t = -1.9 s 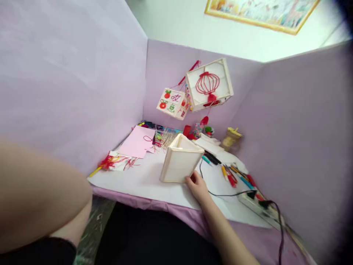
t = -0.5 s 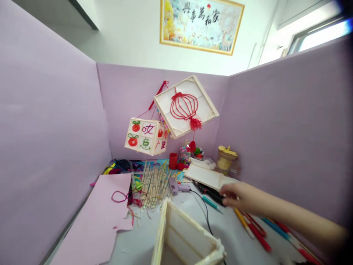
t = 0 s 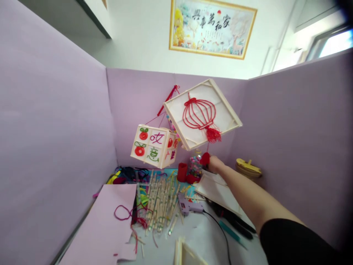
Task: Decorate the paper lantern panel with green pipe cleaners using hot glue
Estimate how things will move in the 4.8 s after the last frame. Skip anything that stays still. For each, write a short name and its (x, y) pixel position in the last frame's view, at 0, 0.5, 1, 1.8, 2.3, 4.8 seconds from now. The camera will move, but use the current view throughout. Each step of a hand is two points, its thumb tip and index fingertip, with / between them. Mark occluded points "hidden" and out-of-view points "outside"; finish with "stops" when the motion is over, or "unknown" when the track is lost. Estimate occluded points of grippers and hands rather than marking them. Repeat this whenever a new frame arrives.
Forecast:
triangular paper lantern with wooden frame: (189, 255) (189, 255) outside outside stops
green yarn ball: (214, 170) (217, 179) outside outside outside hidden

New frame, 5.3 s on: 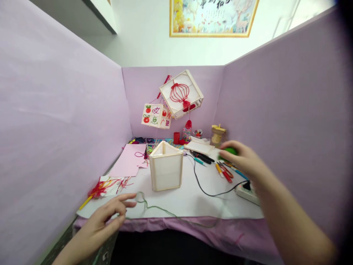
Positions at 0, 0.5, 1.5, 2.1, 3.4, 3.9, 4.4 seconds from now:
triangular paper lantern with wooden frame: (166, 167) (166, 167) (166, 167) (165, 165) (153, 159) stops
green yarn ball: (229, 153) (188, 164) stops
teal craft tool: (199, 161) (199, 161) (200, 160) (207, 174) stops
left hand: (123, 218)/(120, 222) (150, 202)/(158, 199) (149, 189)/(148, 183) (154, 185)/(153, 186) (144, 173)/(143, 178) stops
right hand: (223, 153)/(223, 151) (195, 159)/(195, 158) (198, 163)/(201, 165) (177, 179)/(177, 180) (180, 215)/(180, 217) (178, 187)/(178, 186) (169, 232)/(166, 225)

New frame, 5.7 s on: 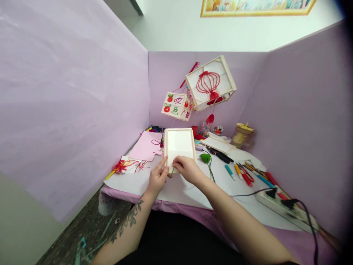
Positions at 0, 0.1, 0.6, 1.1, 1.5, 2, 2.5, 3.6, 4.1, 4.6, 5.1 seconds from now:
triangular paper lantern with wooden frame: (180, 149) (181, 149) (184, 149) (186, 150) (187, 150) (187, 150) (185, 150) (186, 150) (186, 151) stops
left hand: (168, 168)/(168, 157) (168, 168)/(171, 162) (172, 175)/(173, 163) (172, 175)/(174, 164) (173, 176)/(175, 164) (173, 176)/(175, 164) (173, 176)/(176, 164) (173, 176)/(175, 167) (169, 171)/(172, 166) (168, 169)/(162, 163) (170, 172)/(164, 161)
right hand: (174, 164)/(173, 167) (175, 164)/(174, 167) (177, 160)/(176, 163) (179, 160)/(178, 163) (177, 173)/(178, 168) (176, 171)/(177, 166) (177, 171)/(178, 166) (181, 167)/(178, 165) stops

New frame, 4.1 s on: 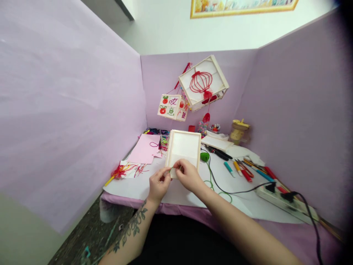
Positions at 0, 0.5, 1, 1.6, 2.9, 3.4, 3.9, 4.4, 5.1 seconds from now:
triangular paper lantern with wooden frame: (184, 152) (185, 154) (186, 154) (185, 154) (181, 159) (180, 159) (179, 155) (173, 152) (173, 152)
left hand: (168, 173)/(171, 168) (167, 171)/(161, 165) (169, 174)/(162, 164) (168, 174)/(163, 168) (166, 174)/(162, 170) (166, 175)/(162, 170) (166, 172)/(161, 168) (160, 165)/(156, 160) (160, 166)/(154, 158)
right hand: (179, 171)/(174, 168) (179, 170)/(174, 170) (179, 170)/(174, 169) (177, 171)/(173, 171) (185, 155)/(184, 155) (189, 150)/(191, 153) (188, 149)/(188, 149) (184, 140)/(184, 140) (228, 133)/(229, 132)

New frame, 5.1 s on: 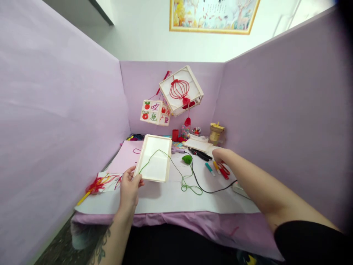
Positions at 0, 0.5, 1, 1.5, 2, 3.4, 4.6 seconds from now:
triangular paper lantern with wooden frame: (155, 158) (153, 159) (150, 159) (151, 160) (160, 164) (157, 163) (157, 163)
red-handled thread snips: (224, 169) (213, 155) (203, 144) (170, 166) (175, 165) (171, 187) (204, 195)
left hand: (142, 174)/(136, 167) (140, 176)/(136, 170) (140, 177)/(134, 172) (141, 181)/(135, 178) (150, 189)/(148, 182) (161, 183)/(161, 182) (169, 188)/(169, 191)

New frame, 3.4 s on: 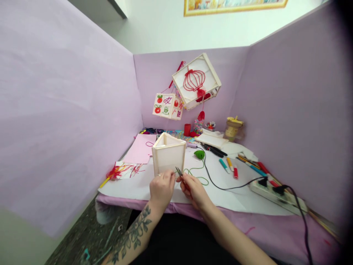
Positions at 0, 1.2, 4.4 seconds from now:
red-handled thread snips: (183, 180) (217, 190) (217, 190)
left hand: (173, 175)/(173, 174) (181, 180)/(180, 183) unknown

